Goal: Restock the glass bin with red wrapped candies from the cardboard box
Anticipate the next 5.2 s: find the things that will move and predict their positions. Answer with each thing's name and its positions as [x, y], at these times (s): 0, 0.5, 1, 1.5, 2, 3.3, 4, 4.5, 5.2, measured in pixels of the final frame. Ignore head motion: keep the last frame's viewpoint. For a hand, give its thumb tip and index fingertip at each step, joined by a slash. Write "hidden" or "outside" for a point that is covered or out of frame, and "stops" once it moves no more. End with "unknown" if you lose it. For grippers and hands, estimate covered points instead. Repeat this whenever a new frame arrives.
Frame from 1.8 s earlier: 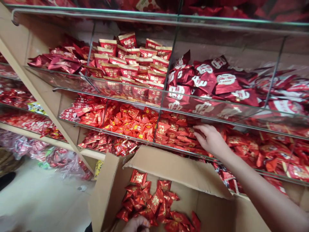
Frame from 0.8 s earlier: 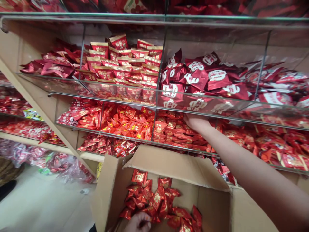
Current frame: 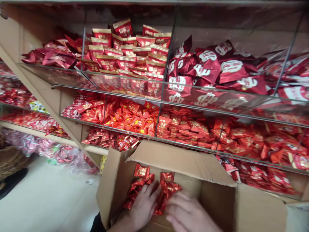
red wrapped candy with gold print: hidden [170, 192] [191, 190] [196, 167] [186, 159] hidden hidden hidden hidden
right hand: [174, 209]/[166, 205] [178, 193]/[172, 190] [195, 186]/[193, 192] [202, 173]/[201, 169] [189, 173]/[191, 162] [202, 110]/[198, 103] [192, 133]/[192, 132] [199, 125]/[192, 125] [195, 121]/[192, 122]

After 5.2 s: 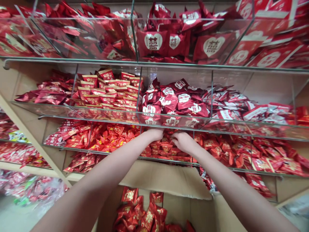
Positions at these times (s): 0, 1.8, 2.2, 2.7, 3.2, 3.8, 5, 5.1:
red wrapped candy with gold print: hidden [171, 230] outside [171, 210] [167, 224] [159, 196] hidden hidden
left hand: [168, 133]/[167, 129] outside [166, 224]/[171, 222] [166, 200]/[171, 196] [159, 212]/[163, 215] [155, 196]/[153, 199] outside outside
right hand: [173, 139]/[172, 140] [176, 228]/[171, 231] [169, 228]/[166, 227] [179, 208]/[180, 213] [174, 212]/[174, 220] [162, 218]/[164, 204] [178, 130]/[175, 127] [177, 129]/[174, 127]

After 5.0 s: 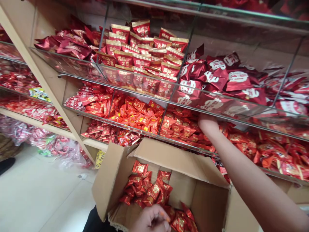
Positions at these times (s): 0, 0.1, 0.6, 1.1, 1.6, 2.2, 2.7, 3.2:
red wrapped candy with gold print: hidden hidden hidden hidden [180, 201] [184, 196] [184, 188] [180, 186]
left hand: [170, 224]/[167, 223] [171, 228]/[170, 226] [146, 214]/[150, 198] [151, 211]/[153, 199] [183, 203]/[183, 193] [180, 193]/[180, 186] [197, 201]/[185, 172] [188, 191]/[183, 177]

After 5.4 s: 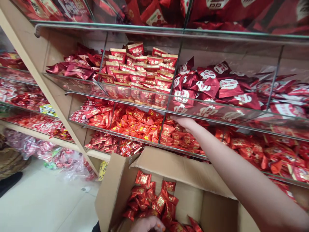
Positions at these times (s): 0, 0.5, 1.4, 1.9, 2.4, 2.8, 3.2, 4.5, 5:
red wrapped candy with gold print: hidden hidden hidden hidden [171, 210] [174, 210] [175, 206] [184, 190] [185, 195]
right hand: [168, 118]/[171, 119] [170, 125]/[171, 121] [173, 125]/[172, 121] [185, 149]/[182, 148] [170, 218]/[172, 200] [177, 208]/[178, 212] [181, 207]/[183, 212] [192, 192]/[190, 190] [193, 190]/[194, 196]

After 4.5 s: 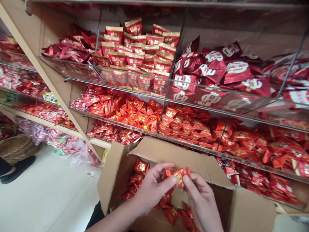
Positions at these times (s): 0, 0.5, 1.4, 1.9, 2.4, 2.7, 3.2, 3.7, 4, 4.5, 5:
red wrapped candy with gold print: [178, 177] [178, 182] [186, 115] [180, 116] stops
red wrapped candy with gold print: hidden hidden hidden hidden hidden hidden hidden [167, 192] [168, 192] [178, 180] [177, 177]
left hand: [178, 178]/[175, 166] [172, 172]/[174, 173] [157, 156]/[162, 153] [158, 157]/[162, 155] [158, 157]/[162, 156] [159, 157]/[163, 157] [149, 192]/[159, 188] [153, 191]/[159, 189] [166, 201]/[167, 180] [176, 175]/[178, 181] [176, 178]/[172, 162]
right hand: [185, 179]/[183, 177] [186, 177]/[187, 183] [182, 117]/[183, 111] [179, 116]/[178, 110] [177, 116]/[180, 108] [176, 117]/[180, 109] [169, 204]/[163, 199] [172, 192]/[168, 190] [177, 199]/[173, 202] [185, 184]/[184, 186] [187, 191]/[191, 175]

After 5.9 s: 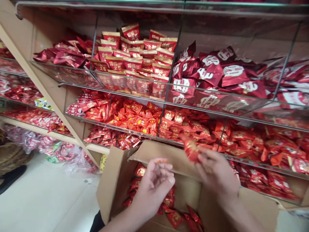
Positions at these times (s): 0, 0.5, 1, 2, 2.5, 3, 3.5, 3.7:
red wrapped candy with gold print: hidden hidden hidden [172, 197] [179, 187] [175, 188] [190, 154] [195, 120]
left hand: [174, 177]/[169, 166] outside [165, 217]/[168, 212] [172, 194]/[171, 190] [176, 183]/[173, 175] [175, 183]/[172, 175] [171, 180]/[167, 160] [161, 170]/[161, 157]
right hand: [197, 160]/[194, 156] [204, 117]/[201, 116] unknown

